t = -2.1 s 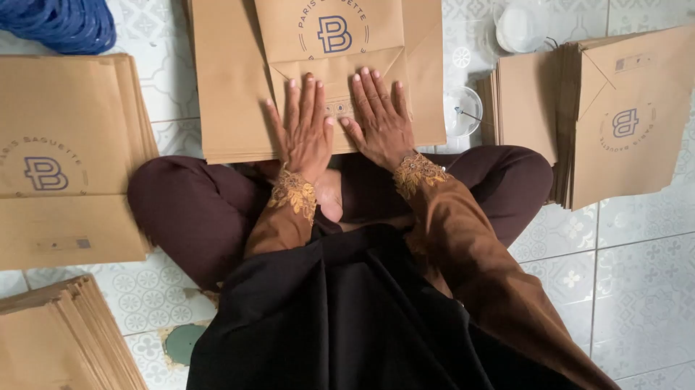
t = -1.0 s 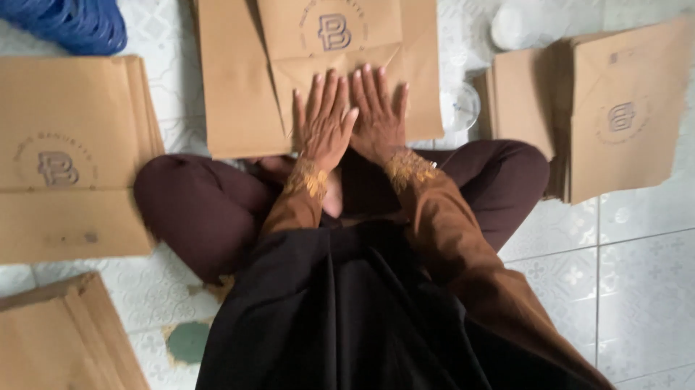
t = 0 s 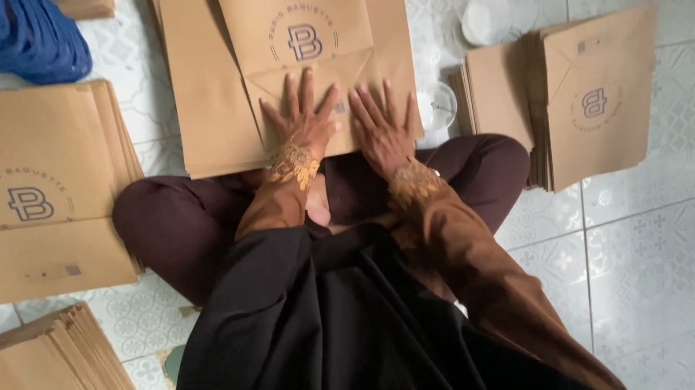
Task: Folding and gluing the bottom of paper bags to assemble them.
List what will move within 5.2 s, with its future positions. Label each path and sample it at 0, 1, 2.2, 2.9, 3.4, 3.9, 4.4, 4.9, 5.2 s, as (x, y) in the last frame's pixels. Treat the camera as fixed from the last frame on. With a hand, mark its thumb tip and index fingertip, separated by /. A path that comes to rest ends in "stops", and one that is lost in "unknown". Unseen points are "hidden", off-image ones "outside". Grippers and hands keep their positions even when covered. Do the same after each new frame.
brown paper bag with folded bottom: (304, 39) (305, 26) (303, 31) (295, 22) (312, 36) (319, 52) (30, 201) outside (11, 204)
left hand: (332, 118)/(332, 78) (332, 106)/(331, 73) (294, 83)/(252, 61) (303, 74)/(272, 48) (288, 86)/(246, 66) (274, 93)/(260, 69) (23, 215)/outside outside outside
right hand: (353, 118)/(353, 86) (340, 152)/(344, 119) (329, 91)/(341, 55) (316, 59)/(332, 22) (350, 63)/(376, 31) (391, 52)/(406, 25) (225, 149)/(214, 129) (110, 208)/(124, 191) (122, 199)/(142, 188)

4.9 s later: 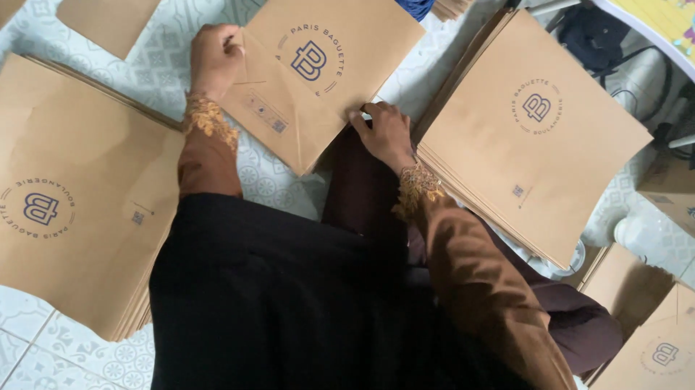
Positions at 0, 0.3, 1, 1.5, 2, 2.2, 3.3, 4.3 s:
brown paper bag with open bottom: (532, 135) (532, 135) (532, 135) (532, 135) (532, 129) (527, 129) outside (527, 143)
left hand: (233, 48)/(236, 30) (235, 46)/(238, 39) (330, 42)/(335, 58) (450, 128)/(445, 90) (440, 110)/(430, 78) (434, 108)/(428, 78) (550, 45)/(552, 39) (465, 164)/(460, 127)
right hand: (353, 117)/(361, 114) (347, 117)/(356, 122) (455, 138)/(445, 150) (553, 224)/(578, 220) (557, 204)/(589, 204) (571, 203)/(575, 202) outside (505, 188)/(527, 174)

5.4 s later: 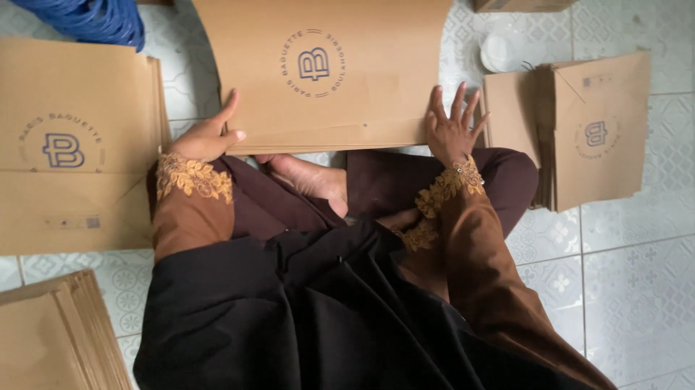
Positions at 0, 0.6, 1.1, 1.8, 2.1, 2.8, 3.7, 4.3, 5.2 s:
brown paper bag with open bottom: (328, 63) (340, 58) (346, 59) (339, 87) (337, 84) (325, 73) (340, 76) (345, 69) (326, 80)
left hand: (245, 134)/(240, 86) (248, 131)/(244, 92) (237, 124)/(249, 81) (348, 134)/(337, 103) (352, 133)/(334, 105) (346, 127)/(318, 89) (309, 130)/(312, 116) (342, 131)/(324, 106) (356, 126)/(338, 84)
right hand: (432, 109)/(438, 85) (253, 121)/(244, 89) (337, 129)/(330, 113) (338, 136)/(335, 119) (315, 59)/(324, 25) (252, 6)/outside outside outside outside

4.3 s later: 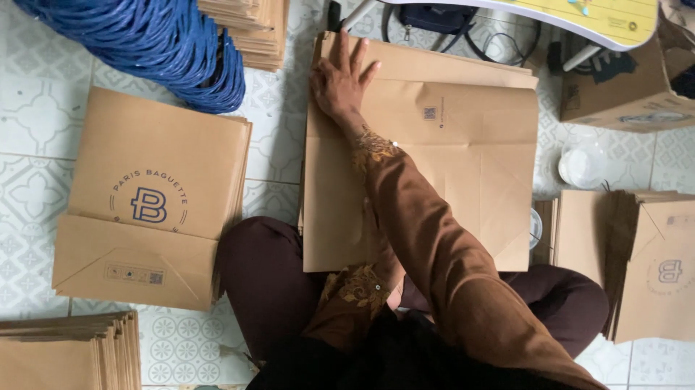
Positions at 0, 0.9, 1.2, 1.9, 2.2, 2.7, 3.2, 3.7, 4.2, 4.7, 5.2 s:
brown paper bag with open bottom: (419, 175) (399, 181) (407, 181) (399, 179) (408, 185) (440, 193) (489, 184) (432, 227) (468, 213) (456, 158) (432, 157)
left hand: (407, 231)/(394, 206) (424, 231)/(415, 194) (421, 231)/(416, 197) (423, 230)/(412, 194) (429, 236)/(417, 200) (414, 231)/(407, 200) (380, 265)/(379, 241) (341, 263)/(350, 240) (383, 245)/(376, 220) (383, 175)/(368, 154) (382, 177)/(382, 147)
right hand: (314, 74)/(317, 68) (474, 80)/(500, 54) (401, 98)/(418, 67) (495, 87)/(521, 65) (415, 104)/(422, 90) (499, 114)/(501, 104) (627, 234)/(623, 226) (528, 278)/(522, 263) (539, 254)/(542, 241) (511, 185)/(567, 159) (465, 165)/(480, 125)

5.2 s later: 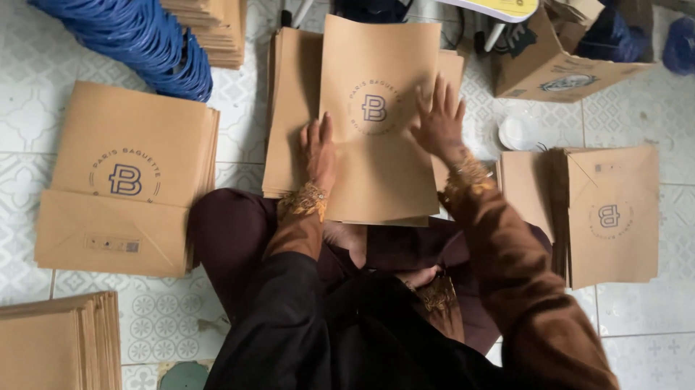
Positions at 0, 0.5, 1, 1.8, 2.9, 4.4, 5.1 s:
left hand: (335, 145)/(330, 113) (334, 142)/(328, 118) (335, 140)/(329, 123) (337, 144)/(332, 122) (345, 136)/(330, 110) (344, 121)/(336, 95) (344, 117)/(340, 94)
right hand: (409, 125)/(416, 85) (329, 103)/(335, 75) (326, 105)/(331, 77) (336, 64)/(341, 40) (337, 35)/(335, 29) (336, 72)/(345, 47) (331, 172)/(342, 144)

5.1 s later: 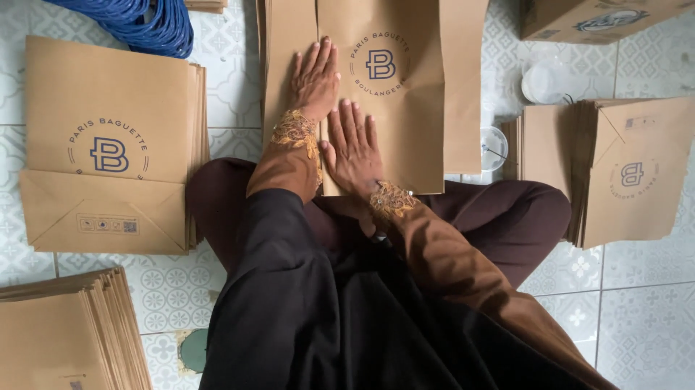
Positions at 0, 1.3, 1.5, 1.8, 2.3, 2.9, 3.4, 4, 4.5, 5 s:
brown paper bag with open bottom: (380, 78) (380, 67) (381, 68) (378, 66) (377, 71) (373, 66) (371, 74) (366, 73) (365, 76) (364, 80)
left hand: (337, 74)/(332, 45) (340, 76)/(325, 45) (344, 77)/(324, 45) (340, 73)/(321, 43) (336, 71)/(330, 45) (333, 75)/(322, 47) (351, 88)/(337, 57) stops
right hand: (323, 143)/(335, 109) (343, 169)/(334, 146) (344, 169)/(331, 146) (337, 180)/(326, 150) (324, 174)/(319, 141) (337, 202)/(336, 193) (380, 91)/(390, 63) (372, 39)/(380, 7) (386, 148)/(377, 112) (380, 22)/outside

